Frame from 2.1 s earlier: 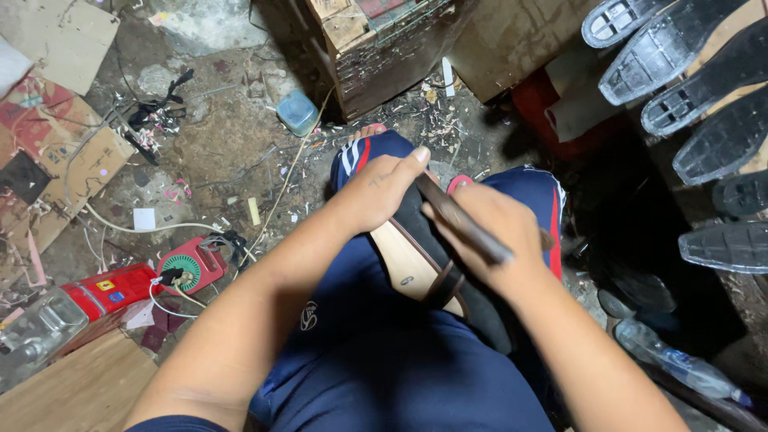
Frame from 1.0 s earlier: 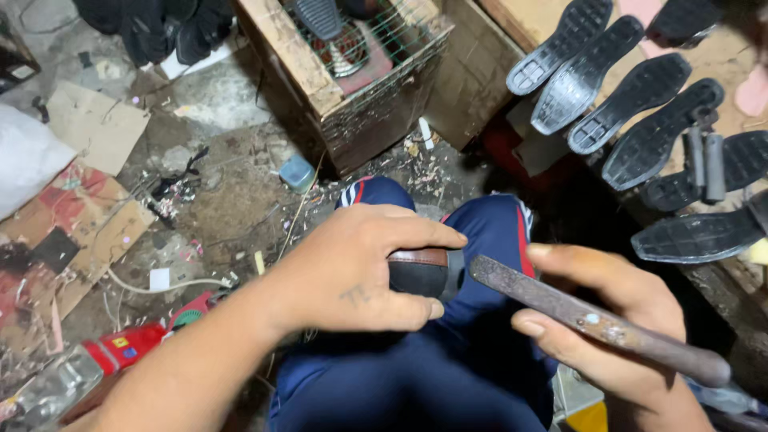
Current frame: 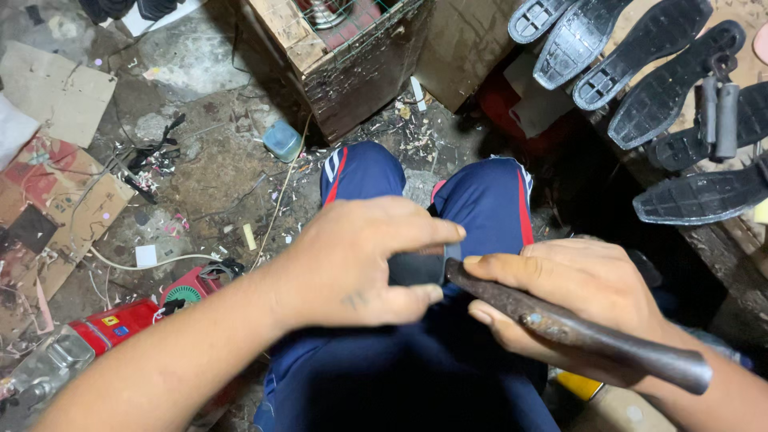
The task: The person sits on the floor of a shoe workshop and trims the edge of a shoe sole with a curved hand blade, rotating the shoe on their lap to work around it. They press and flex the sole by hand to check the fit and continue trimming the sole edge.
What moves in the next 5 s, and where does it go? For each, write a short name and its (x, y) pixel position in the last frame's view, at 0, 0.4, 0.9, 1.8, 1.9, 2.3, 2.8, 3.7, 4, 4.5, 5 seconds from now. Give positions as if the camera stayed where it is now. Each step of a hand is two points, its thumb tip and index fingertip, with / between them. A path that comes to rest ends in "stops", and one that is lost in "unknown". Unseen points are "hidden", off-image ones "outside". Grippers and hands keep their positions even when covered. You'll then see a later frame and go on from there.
black strap shoe with rubber sole on wooden last: (418, 266) (410, 252) (396, 249) (379, 260) (379, 222) (384, 205) (374, 240) (347, 174) (351, 173) (345, 168) (360, 162)
cobbler's hammer with wooden handle: (564, 324) (518, 337) (553, 321) (536, 272) (528, 256) (467, 207) (481, 251) (468, 303) (462, 305) (503, 302) (480, 257)
left hand: (434, 298)/(459, 234) (422, 283)/(439, 213) (403, 285)/(429, 215) (390, 294)/(413, 229) (393, 254)/(399, 185) (402, 257)/(392, 160) (306, 217)/(366, 204) (343, 238)/(366, 188) (343, 239)/(361, 182) (337, 231)/(360, 182) (350, 241)/(365, 176)
right hand: (484, 319)/(477, 274) (458, 304)/(456, 276) (475, 306)/(474, 259) (454, 289)/(444, 243) (445, 251)/(444, 198) (415, 229)/(441, 154) (436, 277)/(452, 205) (424, 279)/(436, 241) (420, 283)/(427, 241) (451, 292)/(462, 244) (430, 271)/(439, 209)

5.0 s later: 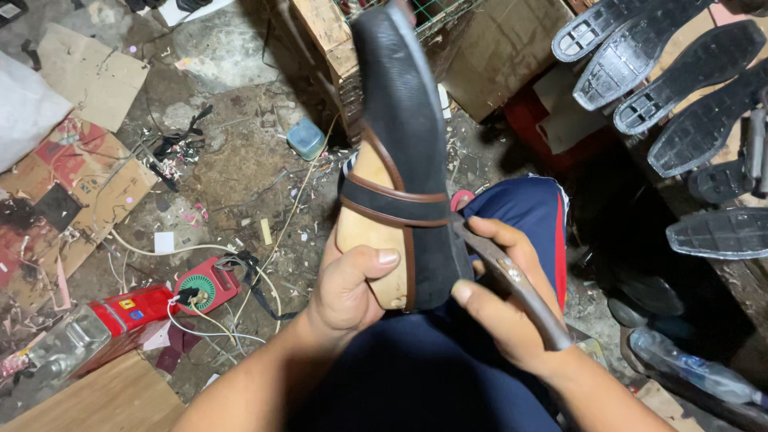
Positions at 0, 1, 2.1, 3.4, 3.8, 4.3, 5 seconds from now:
black strap shoe with rubber sole on wooden last: (401, 174) (433, 219) (439, 216) (371, 191) (383, 207) (376, 200) (355, 222)
cobbler's hammer with wooden handle: (514, 278) (515, 283) (535, 280) (440, 273) (452, 273) (440, 272) (417, 250)
left hand: (388, 254)/(405, 189) (429, 154)/(406, 152) (432, 148)/(406, 144) (408, 115)/(371, 108) (422, 131)/(383, 115) (414, 127)/(376, 114) (353, 151)/(309, 141)
right hand: (462, 289)/(474, 226) (490, 267)/(497, 237) (508, 267)/(528, 232) (399, 270)/(410, 260) (408, 282)/(407, 264) (398, 266)/(411, 255) (395, 255)/(400, 211)

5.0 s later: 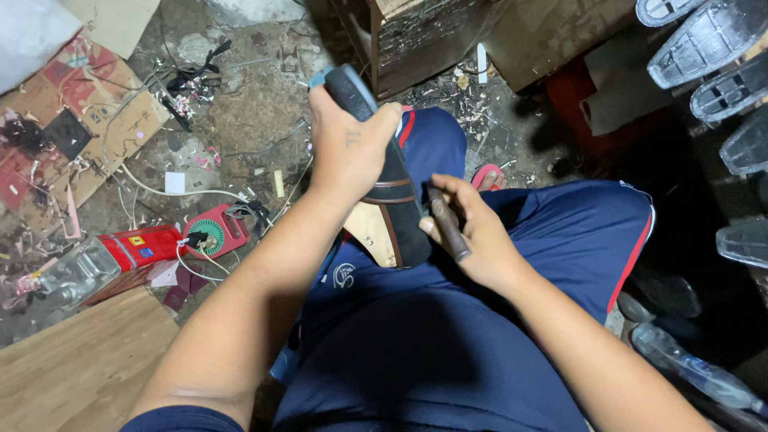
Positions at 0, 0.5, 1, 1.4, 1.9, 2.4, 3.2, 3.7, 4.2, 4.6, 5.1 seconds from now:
black strap shoe with rubber sole on wooden last: (384, 186) (381, 187) (416, 209) (414, 215) (415, 214) (419, 209) (428, 226) (438, 216) (477, 203) (474, 195) (463, 222)
cobbler's hammer with wooden handle: (446, 223) (456, 235) (518, 258) (500, 244) (505, 231) (480, 239) (494, 185) (569, 177) (596, 252) (610, 273) (624, 347)
left hand: (393, 106)/(344, 89) (378, 104)/(330, 90) (448, 145)/(422, 103) (448, 139)/(424, 100) (447, 139)/(421, 101) (434, 88)/(415, 87) (435, 96)/(434, 87) (489, 181)/(453, 96) (536, 262)/(569, 164) (549, 248)/(565, 162) (535, 271)/(562, 198)
right hand: (422, 226)/(432, 180) (421, 243)/(448, 184) (471, 256)/(482, 231) (452, 243)/(464, 234) (460, 227)/(471, 218) (441, 220)/(463, 210) (452, 172)/(481, 160) (524, 170)/(531, 170) (561, 245)/(583, 227) (581, 286)/(601, 259) (540, 321)/(542, 294)

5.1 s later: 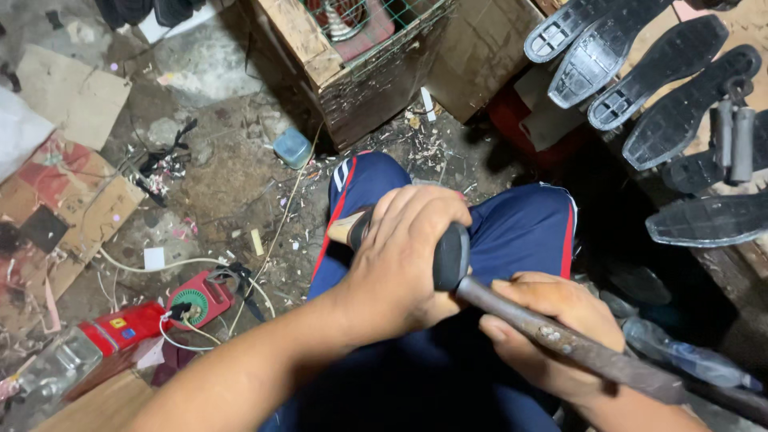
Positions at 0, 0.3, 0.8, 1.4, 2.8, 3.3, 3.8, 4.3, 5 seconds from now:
black strap shoe with rubber sole on wooden last: (426, 250) (421, 280) (325, 168) (440, 233) outside outside hidden hidden hidden
cobbler's hammer with wooden handle: (564, 338) (572, 297) (516, 328) hidden hidden (568, 319) (568, 319) hidden hidden
black strap shoe with pink underside on wooden last: hidden hidden hidden hidden hidden hidden outside (438, 176) (482, 207)
left hand: (465, 284)/(464, 218) (462, 309)/(473, 261) (326, 110)/(308, 85) (406, 134)/(444, 118) unknown
right hand: (491, 329)/(489, 303) (506, 309)/(518, 290) (505, 338)/(522, 298) (615, 350)/(546, 266) unknown

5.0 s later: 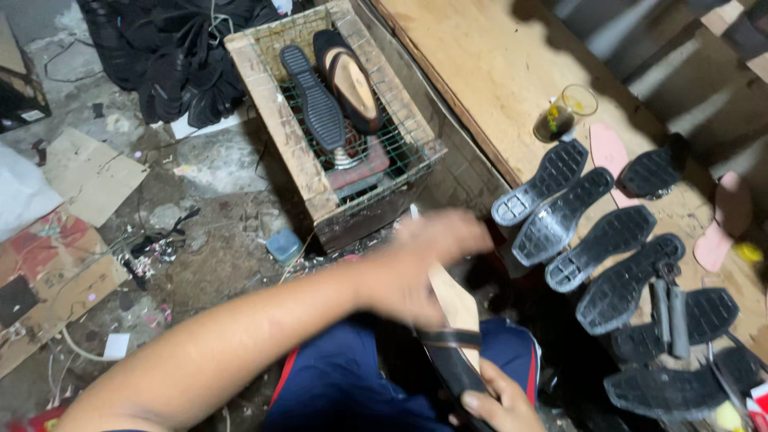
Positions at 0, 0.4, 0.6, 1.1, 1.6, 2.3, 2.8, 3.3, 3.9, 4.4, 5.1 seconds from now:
cobbler's hammer with wooden handle: hidden hidden hidden hidden hidden (555, 357) (616, 265) stops
black strap shoe with pink underside on wooden last: (454, 342) (462, 259) (452, 180) (343, 61) (349, 80) stops
black strap shoe with pink underside on wooden last: (348, 82) (345, 76) (332, 70) (299, 289) (307, 301) (248, 337) (259, 324) (298, 294) (331, 319) (299, 316) (333, 351)
black ribbed rubber sole: hidden hidden hidden hidden hidden hidden hidden hidden outside outside (480, 417)
left hand: (447, 303)/(481, 229) (379, 65)/(340, 47) (333, 57)/(334, 34) (283, 250)/(311, 224) (282, 291)/(309, 277) (281, 281)/(307, 290) (265, 265)/(310, 290) (352, 266)/(368, 320) (396, 290)/(396, 331) (339, 275)/(357, 326) (343, 322)/(353, 345)
right hand: (460, 391)/(445, 346) (477, 291)/(456, 264) (445, 216)/(449, 187) (313, 86)/(337, 32) (343, 204)/(349, 188) (550, 391)/(569, 376) (621, 292)/(642, 279) outside outside outside outside

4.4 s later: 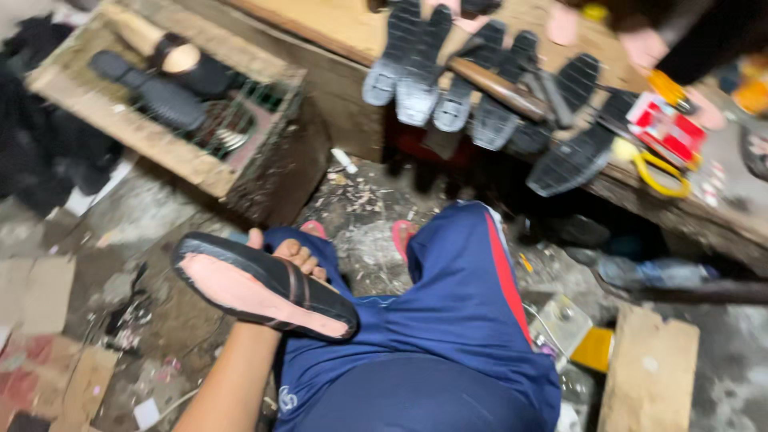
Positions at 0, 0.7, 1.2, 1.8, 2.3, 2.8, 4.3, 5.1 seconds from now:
black strap shoe with pink underside on wooden last: (266, 288) (321, 302) (392, 318) (369, 312) (369, 312) (369, 312) (362, 306) (302, 248)
black ribbed rubber sole: (149, 91) (149, 91) (149, 91) (124, 81) outside (149, 319) (402, 141) (362, 254)
black ribbed rubber sole: outside (445, 269) (513, 233) (410, 168) (164, 63) (113, 87) (140, 92) (140, 92)
left hand: (249, 221)/(287, 252) (280, 259)/(304, 274) (380, 263)/(366, 263) (180, 100)/(132, 71) outside (76, 347)/(110, 344) (353, 303)/(350, 254) (228, 261)/(185, 223)
right hand: (564, 381)/(593, 366) (459, 310)/(469, 276) (527, 250)/(505, 214) (444, 160)/(430, 139) (165, 17)/(149, 4) (134, 120)/(105, 100) (410, 169)/(402, 150) (377, 262)/(361, 245)

